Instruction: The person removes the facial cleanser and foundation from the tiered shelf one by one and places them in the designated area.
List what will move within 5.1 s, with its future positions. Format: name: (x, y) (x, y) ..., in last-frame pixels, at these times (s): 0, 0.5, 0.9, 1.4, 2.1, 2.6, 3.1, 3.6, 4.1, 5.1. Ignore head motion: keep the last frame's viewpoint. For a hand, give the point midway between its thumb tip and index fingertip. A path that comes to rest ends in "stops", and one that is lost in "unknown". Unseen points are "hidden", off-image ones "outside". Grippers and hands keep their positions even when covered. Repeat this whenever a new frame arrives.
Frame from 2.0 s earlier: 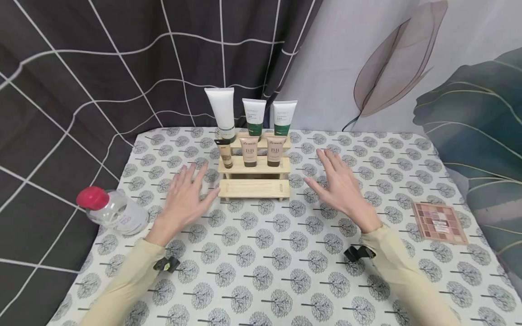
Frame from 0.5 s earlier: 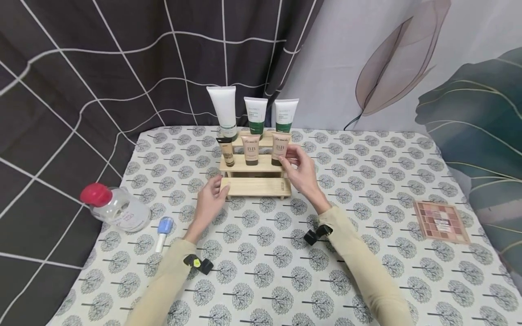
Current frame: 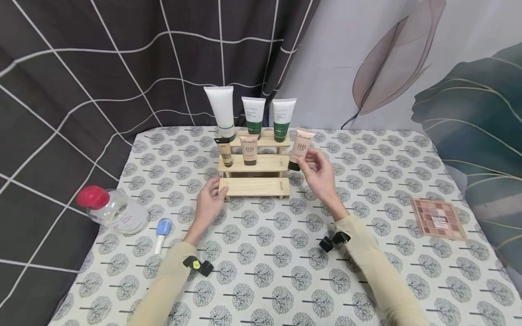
beige BB cream tube: (300, 149) (309, 161) (309, 175) (307, 182) stops
beige BB cream tube: (250, 149) (250, 149) (250, 149) (250, 149) (250, 149) (250, 149) (250, 149) (250, 149) (249, 149) (272, 149)
right hand: (304, 156) (314, 169) (316, 181) (313, 187) (316, 186) (305, 168) (281, 156) (262, 154) (255, 156) (277, 157)

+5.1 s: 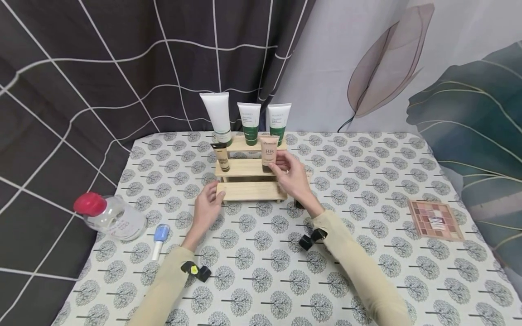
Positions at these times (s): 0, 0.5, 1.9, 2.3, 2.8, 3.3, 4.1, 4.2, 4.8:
beige BB cream tube: (268, 153) (290, 156) (323, 182) (323, 190) stops
right hand: (273, 161) (295, 165) (332, 189) (331, 195) (333, 197) (333, 196) (323, 179) (317, 176) (276, 162)

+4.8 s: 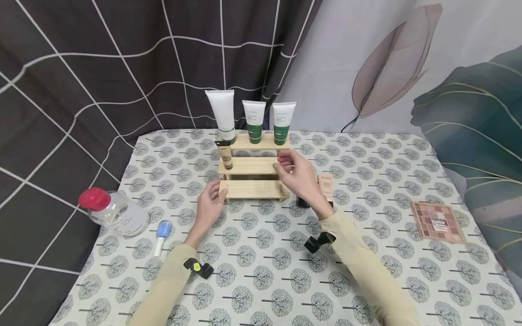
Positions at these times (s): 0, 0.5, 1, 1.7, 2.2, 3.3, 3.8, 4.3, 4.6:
small gold and black foundation tube: (225, 155) (225, 155) (225, 153) (238, 151) (257, 151) (326, 172) (345, 187) (347, 192) (347, 192)
right hand: (279, 160) (248, 159) (229, 158) (241, 159) (257, 162) (327, 181) (348, 193) (352, 197) (352, 197)

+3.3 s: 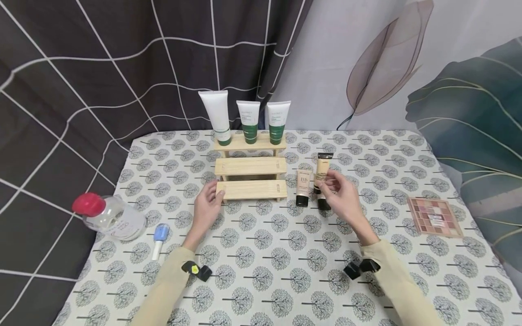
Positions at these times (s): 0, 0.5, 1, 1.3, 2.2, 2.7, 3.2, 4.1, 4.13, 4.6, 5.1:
small gold and black foundation tube: (322, 171) (341, 185) (343, 190) (343, 191) (346, 193) stops
green and white cleanser tube: (277, 122) (277, 122) (277, 122) (277, 122) (277, 122) (277, 122) (277, 122) (277, 122) (277, 122) (281, 118) (299, 116)
right hand: (323, 179) (345, 191) (349, 195) (349, 195) (353, 190) (335, 169) (307, 144) (283, 132) (283, 132) (284, 130) (301, 130)

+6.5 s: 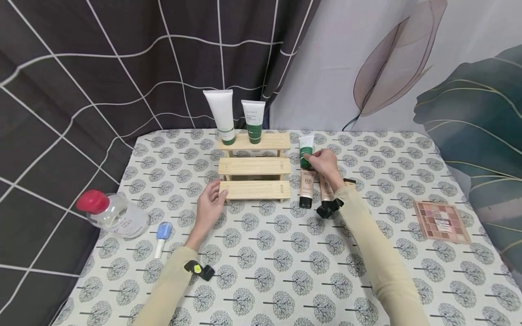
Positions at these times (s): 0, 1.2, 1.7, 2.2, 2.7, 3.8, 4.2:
green and white cleanser tube: (254, 121) (254, 121) (254, 121) (254, 121) (253, 120) (311, 108) (326, 119)
right hand: (312, 157) (315, 147) (299, 130) (264, 128) (257, 131) (312, 122) (328, 131)

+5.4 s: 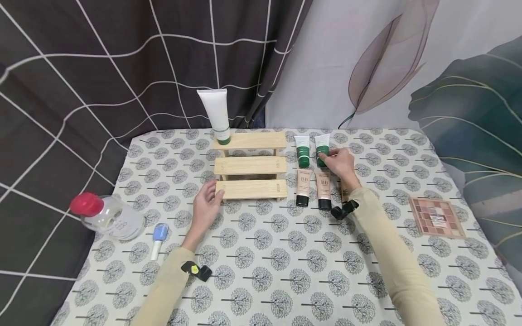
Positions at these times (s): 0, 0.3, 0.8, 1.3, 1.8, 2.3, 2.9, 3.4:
large white cleanser tube: (216, 115) (216, 115) (216, 115) (216, 115) (216, 115) (216, 115) (216, 114) (241, 106)
right hand: (329, 155) (329, 155) (332, 147) (311, 125) (263, 117) (231, 126) (225, 128) (243, 125)

